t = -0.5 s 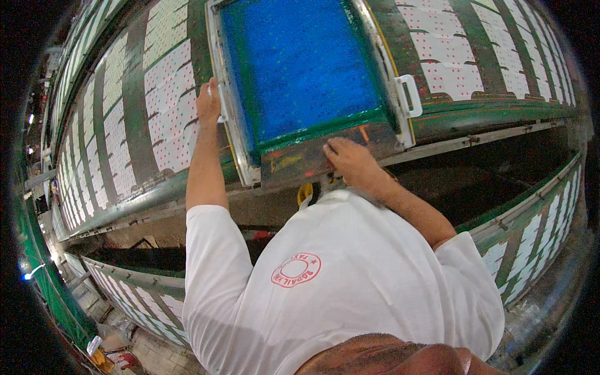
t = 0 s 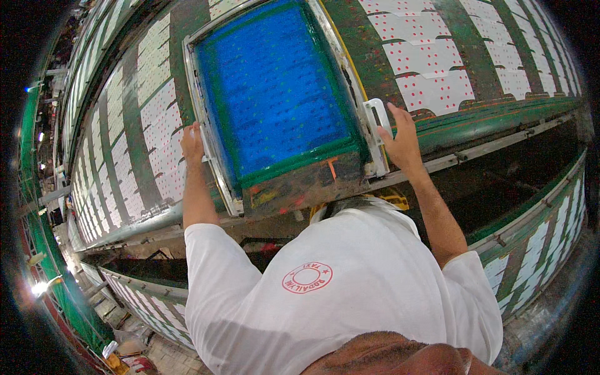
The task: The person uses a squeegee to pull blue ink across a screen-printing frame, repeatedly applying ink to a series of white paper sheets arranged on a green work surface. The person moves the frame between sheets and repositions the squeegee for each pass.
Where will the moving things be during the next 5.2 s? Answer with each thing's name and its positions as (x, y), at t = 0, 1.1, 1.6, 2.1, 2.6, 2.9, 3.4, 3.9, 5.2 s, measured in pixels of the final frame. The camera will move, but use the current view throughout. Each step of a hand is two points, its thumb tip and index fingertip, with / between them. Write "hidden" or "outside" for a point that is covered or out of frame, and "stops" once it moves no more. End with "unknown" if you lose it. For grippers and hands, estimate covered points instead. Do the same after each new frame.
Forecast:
blue mesh screen-printing frame: (274, 98) (373, 54) (422, 56) (424, 64) (409, 65) (416, 62) (415, 62) (410, 71) (410, 64)
paint-stained wooden squeegee: (303, 185) (403, 149) (450, 142) (449, 143) (450, 137) (449, 130) (435, 97) outside (446, 123)
left hand: (196, 122)/(194, 126) (252, 77)/(255, 78) (322, 60)/(317, 63) (325, 65)/(315, 67) (337, 61)/(321, 63) (340, 56)/(327, 60) (337, 54)/(327, 61) (332, 62)/(322, 72) (326, 51)/(316, 60)
right hand: (382, 128)/(392, 104) (463, 93)/(464, 84) (492, 95)/(491, 88) (494, 101)/(501, 85) (463, 147)/(452, 131) (467, 133)/(454, 121) (448, 102)/(438, 87) outside (456, 125)/(446, 115)

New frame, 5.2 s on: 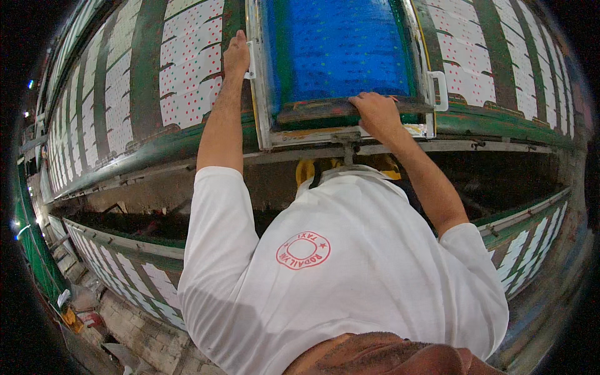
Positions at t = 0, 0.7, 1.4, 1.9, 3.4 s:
blue mesh screen-printing frame: (337, 47) (321, 56) (341, 48) (387, 33) (465, 69)
paint-stained wooden squeegee: (352, 109) (361, 133) (350, 135) (389, 121) (466, 128)
left hand: (240, 32)/(240, 39) (232, 38)/(226, 50) (224, 45)/(224, 55) (246, 7)/(255, 16) (403, 32)/(383, 21)
right hand: (364, 112)/(354, 101) (372, 146)/(366, 121) (431, 85)/(430, 78) (466, 79)/(464, 70) (503, 98)/(501, 93)

